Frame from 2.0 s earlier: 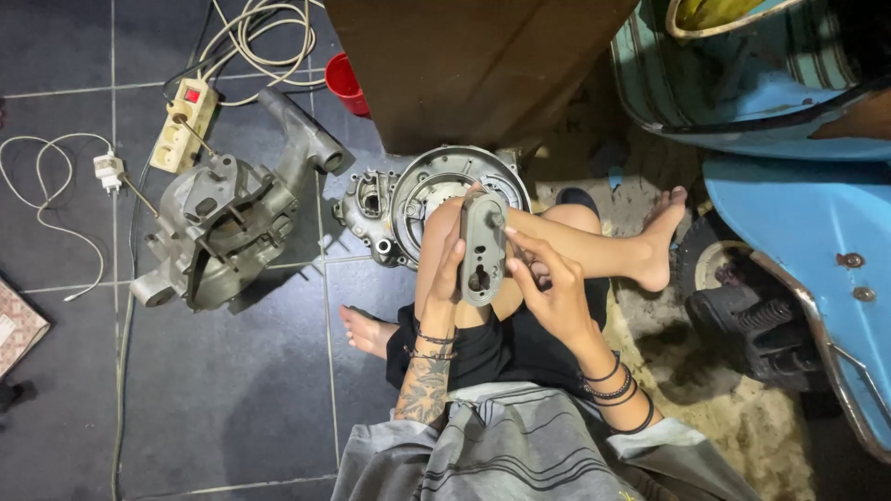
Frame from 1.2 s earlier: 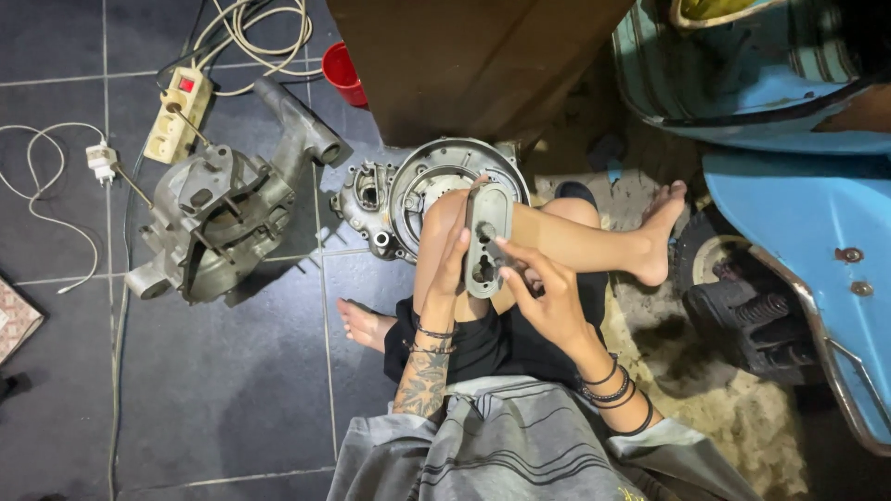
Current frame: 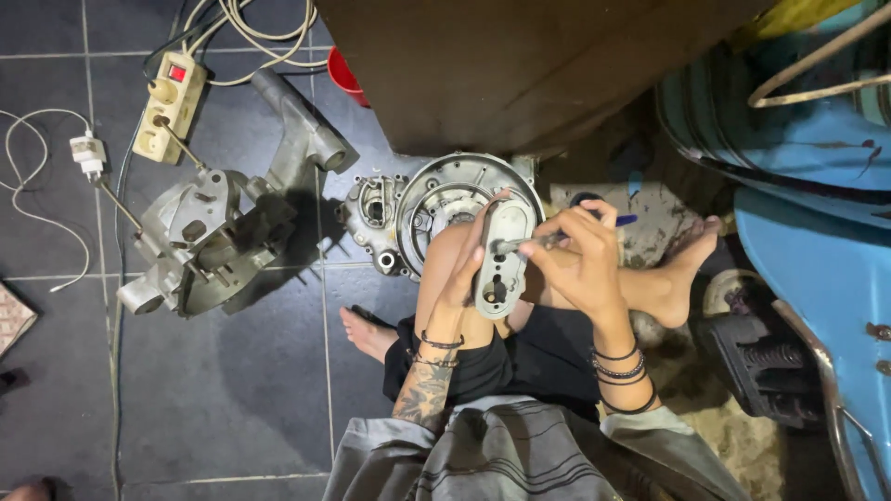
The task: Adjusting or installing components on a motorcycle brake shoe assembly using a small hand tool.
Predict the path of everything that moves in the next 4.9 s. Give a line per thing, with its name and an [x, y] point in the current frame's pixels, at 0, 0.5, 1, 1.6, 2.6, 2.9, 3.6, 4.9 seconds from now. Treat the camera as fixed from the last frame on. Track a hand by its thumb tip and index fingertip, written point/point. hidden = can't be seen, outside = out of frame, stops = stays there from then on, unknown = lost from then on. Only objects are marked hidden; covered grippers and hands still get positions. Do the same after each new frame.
grey oval metal housing with holes: [501, 259] [493, 258] [494, 258] [490, 258] [492, 266] [492, 269] [495, 271] [479, 291]
small blue-handled brush: [564, 234] [571, 217] [569, 222] [559, 232] [575, 225] [582, 223] [570, 240] [534, 315]
left hand: [491, 246]/[495, 189] [478, 256]/[492, 196] [478, 256]/[494, 196] [476, 253]/[494, 195] [485, 260]/[496, 201] [483, 264]/[496, 203] [482, 269]/[497, 206] [454, 304]/[434, 233]
right hand: [516, 249]/[538, 240] [522, 231]/[543, 223] [518, 235]/[542, 225] [506, 253]/[528, 241] [524, 247]/[547, 235] [527, 243]/[550, 231] [519, 259]/[537, 245] [491, 344]/[540, 282]

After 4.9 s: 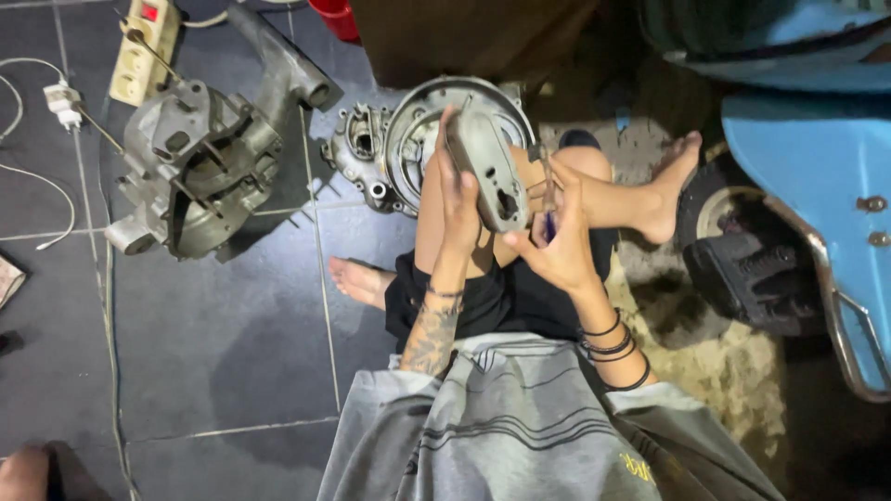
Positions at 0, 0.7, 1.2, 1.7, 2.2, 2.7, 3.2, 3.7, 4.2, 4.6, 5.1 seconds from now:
grey oval metal housing with holes: [490, 171] [484, 182] [485, 181] [488, 179] [491, 181] [483, 180] [487, 180] [486, 180] [483, 180] [490, 161] [480, 150]
small blue-handled brush: [548, 195] [506, 237] [508, 241] [510, 239] [512, 240] [505, 240] [509, 241] [508, 239] [509, 238] [531, 190] [537, 183]
left hand: [464, 178]/[438, 113] [306, 272]/[328, 265] [304, 288]/[333, 278] [307, 300]/[334, 289] [315, 332]/[337, 306] [267, 307]/[291, 287] [300, 300]/[327, 280] [296, 308]/[317, 287] [258, 263]/[275, 228] [496, 184]/[459, 113] [444, 144]/[481, 130]
right hand: [505, 232]/[553, 159] [472, 237]/[481, 168] [472, 239]/[481, 168] [473, 239]/[482, 167] [477, 235]/[484, 164] [472, 238]/[482, 167] [475, 239]/[483, 163] [476, 238]/[482, 163] [469, 240]/[476, 169] [503, 204]/[522, 144] [545, 201]/[535, 162]

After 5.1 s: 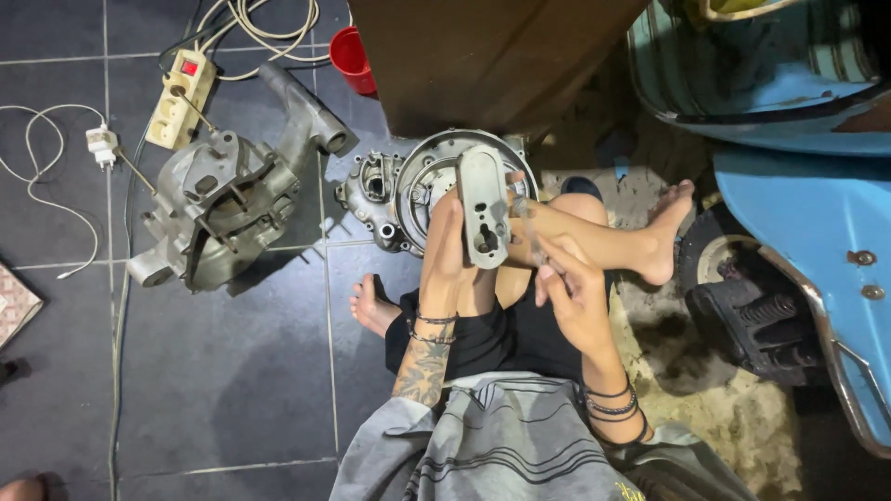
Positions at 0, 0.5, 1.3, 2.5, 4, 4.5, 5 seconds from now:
grey oval metal housing with holes: [483, 209] [487, 226] stops
small blue-handled brush: [536, 244] [515, 284] [535, 270] [506, 270] [517, 265] [525, 260] [532, 246]
left hand: [450, 203]/[485, 190] [498, 241]/[492, 187] [478, 224]/[460, 169] [459, 222]/[454, 172] [457, 225]/[456, 175] [469, 226]/[463, 174] [465, 224]/[458, 172]
right hand: [544, 261]/[534, 224] [518, 287]/[518, 287] [541, 291]/[535, 259] [523, 296]/[512, 267] [530, 287]/[517, 261] [535, 280]/[526, 251] [547, 269]/[537, 241]

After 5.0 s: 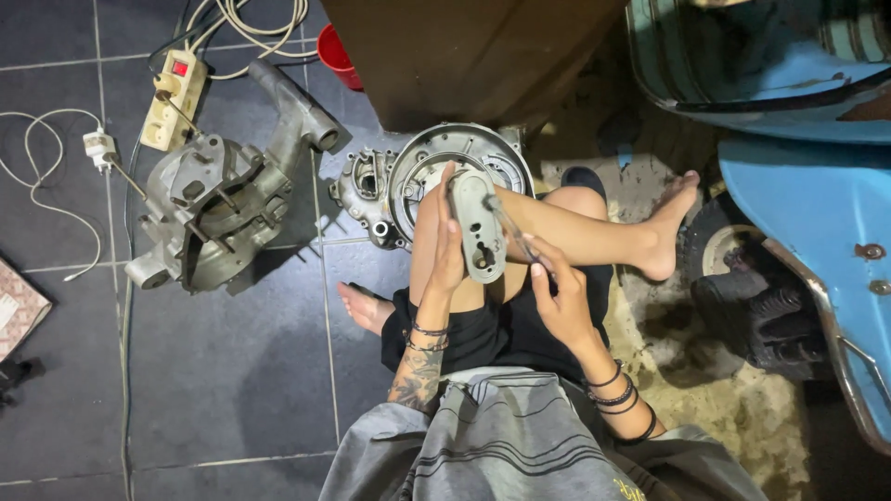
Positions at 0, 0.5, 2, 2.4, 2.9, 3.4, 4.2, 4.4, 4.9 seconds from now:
small blue-handled brush: [522, 242] [493, 261] [510, 253] [502, 260] [519, 241] [508, 256] [523, 226] [509, 247] [521, 244]
left hand: [450, 221]/[445, 166] [440, 217]/[439, 164] [453, 218]/[446, 164] [444, 219]/[439, 164] [449, 227]/[441, 164] [461, 204]/[463, 152] [470, 199]/[465, 148] [459, 203]/[459, 154] [465, 203]/[466, 154]
right hand: [538, 265]/[527, 237] [514, 285]/[501, 258] [524, 276]/[514, 246] [521, 283]/[509, 257] [533, 268]/[526, 237] [515, 283]/[509, 251] [530, 251]/[530, 215] [511, 265]/[505, 234] [521, 263]/[519, 231]

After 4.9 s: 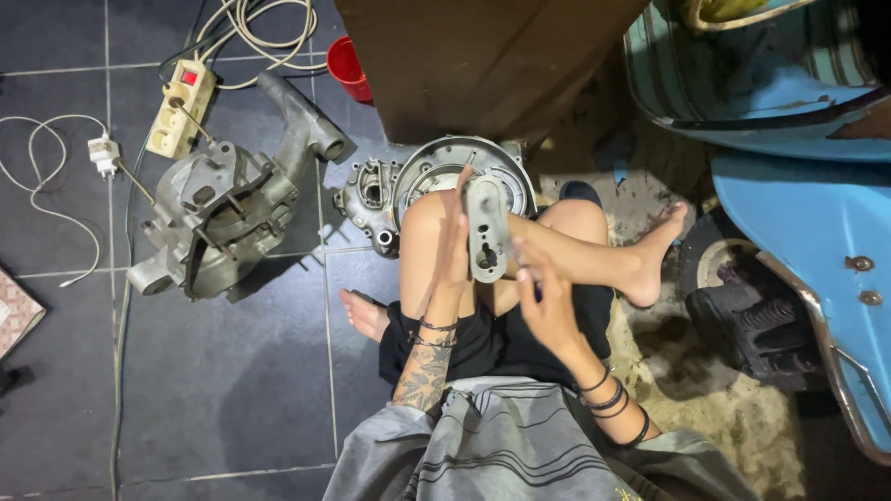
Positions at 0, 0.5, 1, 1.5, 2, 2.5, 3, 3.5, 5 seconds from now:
small blue-handled brush: [521, 253] [518, 250] [510, 256] [521, 239] [518, 256] [516, 257] [510, 252] [497, 261] [495, 256]
right hand: [521, 272]/[519, 241] [522, 277]/[525, 255] [514, 278]/[509, 248] [529, 264]/[527, 232] [521, 272]/[517, 240] [520, 272]/[516, 241] [514, 272]/[511, 235] [505, 290]/[497, 247] [499, 281]/[497, 235]

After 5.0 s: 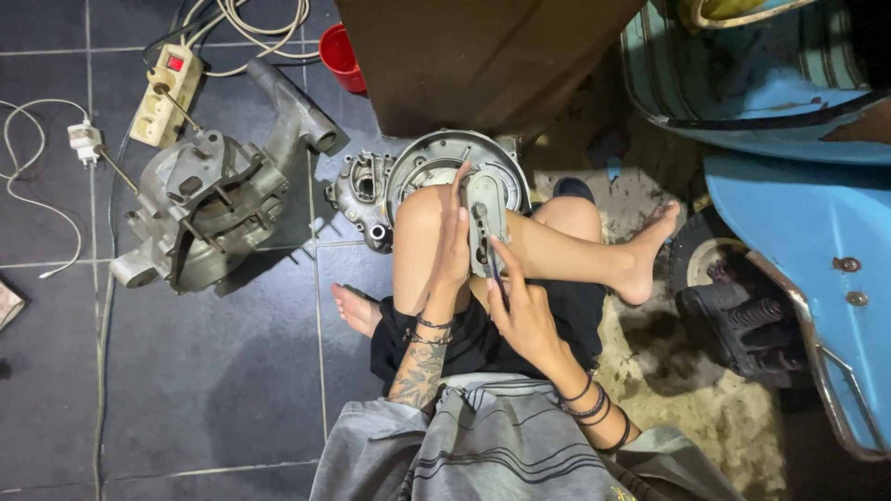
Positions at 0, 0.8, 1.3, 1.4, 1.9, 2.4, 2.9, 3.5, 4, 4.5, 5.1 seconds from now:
small blue-handled brush: [491, 256] [499, 252] [492, 264] [497, 252] [512, 249] [512, 254] [510, 252] [504, 260] [520, 244] [497, 259] [519, 249]
right hand: [495, 282]/[494, 235] [501, 278]/[502, 231] [494, 295]/[491, 249] [496, 283]/[497, 234] [509, 273]/[509, 227] [513, 271]/[513, 241] [513, 269]/[511, 237] [506, 277]/[499, 245] [523, 265]/[523, 229] [505, 280]/[499, 249] [517, 268]/[519, 234]

